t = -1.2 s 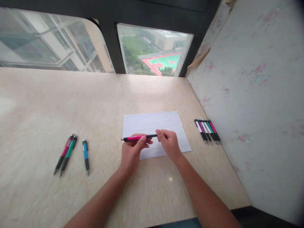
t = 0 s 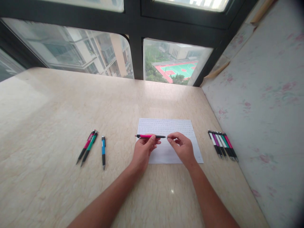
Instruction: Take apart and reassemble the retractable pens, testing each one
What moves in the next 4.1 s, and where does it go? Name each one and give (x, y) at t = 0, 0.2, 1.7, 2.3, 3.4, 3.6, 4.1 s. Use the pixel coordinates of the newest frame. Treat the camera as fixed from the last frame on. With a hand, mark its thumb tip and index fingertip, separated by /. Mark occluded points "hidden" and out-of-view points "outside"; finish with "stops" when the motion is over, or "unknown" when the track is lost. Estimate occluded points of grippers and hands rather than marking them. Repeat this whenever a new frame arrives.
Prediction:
pink pen barrel with clicker: (146, 136) (145, 136) (145, 135) (144, 136) (147, 133) (141, 131) (142, 133)
silver pen tip cone: (168, 137) (171, 137) (159, 139) stops
left hand: (156, 136)/(157, 136) (154, 135)/(155, 135) (153, 134)/(154, 135) (153, 134)/(154, 135) (156, 136)/(157, 137) (150, 132)/(151, 132) (150, 133)/(150, 134)
right hand: (169, 139)/(168, 138) (173, 137)/(170, 137) (163, 140)/(161, 135) (165, 140)/(162, 139) (164, 143)/(161, 141) (166, 142)/(163, 139) (163, 141)/(164, 137)

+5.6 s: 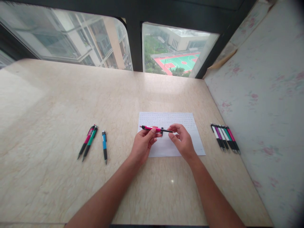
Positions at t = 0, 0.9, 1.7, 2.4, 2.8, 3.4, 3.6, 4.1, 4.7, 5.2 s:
pink pen barrel with clicker: (151, 129) (153, 130) (153, 130) (151, 129) (148, 127) (145, 126) (146, 127) (149, 128) (145, 126) (148, 127)
black lower pen tube: (167, 131) (166, 132) (167, 133) (169, 132) (174, 130) (166, 131) (162, 132) stops
left hand: (157, 129)/(157, 129) (159, 131)/(159, 130) (159, 131)/(160, 130) (157, 129)/(158, 130) (153, 127)/(154, 128) (148, 125)/(150, 126) (151, 126)/(152, 127) (155, 127)/(155, 127) (150, 125)/(150, 126) (154, 127)/(154, 127)
right hand: (169, 134)/(169, 131) (171, 131)/(170, 137) (172, 131)/(169, 137) (170, 134)/(170, 133) (176, 132)/(176, 129) (167, 135)/(165, 130) (173, 131)/(168, 128) (170, 133)/(169, 134) (171, 131)/(169, 131) (175, 132)/(172, 133)

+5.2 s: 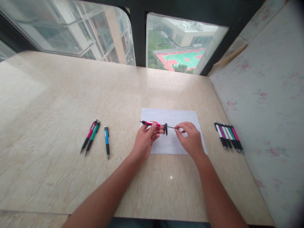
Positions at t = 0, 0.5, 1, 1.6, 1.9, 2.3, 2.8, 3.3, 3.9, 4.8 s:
pink pen barrel with clicker: (151, 124) (150, 123) (150, 123) (141, 120) (142, 120) (144, 121) (152, 124) (160, 126) (155, 125) (161, 127)
thin ink refill: (171, 127) (179, 123) (173, 129) stops
small metal spring: (171, 135) (171, 135) (171, 135) (148, 149) (160, 138) (170, 129) hidden hidden hidden hidden
left hand: (158, 124)/(157, 124) (157, 123)/(156, 124) (156, 123)/(156, 124) (145, 119)/(146, 119) (147, 119)/(147, 120) (149, 120)/(149, 121) (157, 123)/(158, 124) (165, 129)/(165, 129) (159, 125)/(160, 126) (164, 130)/(164, 129)
right hand: (178, 129)/(175, 130) (184, 129)/(183, 131) (175, 135)/(175, 134) (150, 155)/(149, 150) (163, 139)/(161, 135) (177, 130)/(174, 124) (174, 129)/(170, 128) (169, 131)/(165, 131) (176, 129)/(173, 128) (169, 131)/(165, 131)

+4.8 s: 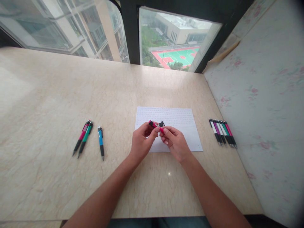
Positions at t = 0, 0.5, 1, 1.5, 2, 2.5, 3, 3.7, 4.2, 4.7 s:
pink pen barrel with clicker: (156, 126) (174, 122) (172, 126) (172, 126) (172, 126) (163, 128) (156, 127) (143, 122) stops
left hand: (159, 129)/(159, 127) (151, 123)/(153, 124) (160, 130)/(160, 139) (175, 156)/(166, 161) (163, 132)/(162, 141) (164, 131)/(163, 127) (159, 127)/(159, 126) (149, 121)/(147, 121) stops
right hand: (164, 130)/(160, 130) (178, 127)/(177, 125) (180, 125)/(181, 132) (183, 122)/(185, 129) (173, 133)/(176, 130) (171, 130)/(167, 132) (168, 129)/(165, 130) (172, 135)/(172, 137) (174, 133)/(173, 136) (175, 132)/(174, 132)

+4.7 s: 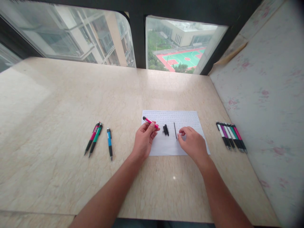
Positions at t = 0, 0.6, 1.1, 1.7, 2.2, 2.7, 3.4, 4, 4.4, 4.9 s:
pink pen barrel with clicker: (151, 123) (152, 123) (151, 123) (147, 122) (149, 123) (151, 123) (160, 129) (154, 125) (153, 125) (149, 122)
thin ink refill: (175, 130) (174, 130) (170, 128) (172, 126) (169, 129) (169, 129) (169, 129) (169, 129) (170, 129) (169, 124)
left hand: (155, 124)/(155, 123) (157, 124)/(157, 124) (156, 124)/(156, 124) (152, 122)/(151, 122) (154, 123)/(153, 123) (155, 124)/(155, 123) (164, 131)/(166, 130) (157, 125)/(159, 125) (158, 125)/(158, 125) (152, 122)/(153, 123)
right hand: (180, 135)/(180, 135) (178, 138)/(178, 138) (175, 137)/(174, 138) (179, 133)/(175, 130) (180, 133)/(180, 129) (176, 132)/(174, 132) (172, 136)/(170, 135) (176, 135)/(174, 130) (179, 136)/(176, 133) (180, 131)/(178, 130)

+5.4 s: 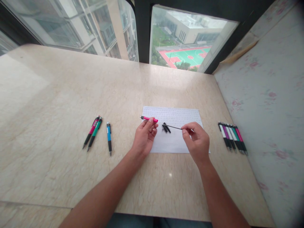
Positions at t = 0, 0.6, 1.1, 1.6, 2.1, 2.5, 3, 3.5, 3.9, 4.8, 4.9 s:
pink pen barrel with clicker: (149, 119) (150, 120) (155, 123) (155, 122) (155, 123) (152, 120) stops
thin ink refill: (174, 127) (175, 125) (170, 128) (172, 126) (170, 126) (167, 124) stops
small metal spring: hidden hidden hidden hidden hidden hidden hidden (173, 123) (171, 122) (176, 128) (177, 129)
left hand: (153, 119)/(154, 119) (156, 120)/(155, 120) (161, 123)/(160, 123) (163, 124)/(162, 122) (160, 123)/(160, 123) (156, 120)/(156, 121) stops
right hand: (184, 130)/(182, 131) (187, 129)/(185, 130) (178, 131)/(176, 130) (179, 128)/(177, 130) (190, 126)/(175, 127) (173, 133)/(170, 133) (170, 131)/(167, 126) (178, 128)/(177, 129) (174, 128)/(171, 122) (180, 130)/(177, 130) (180, 131)/(176, 131)

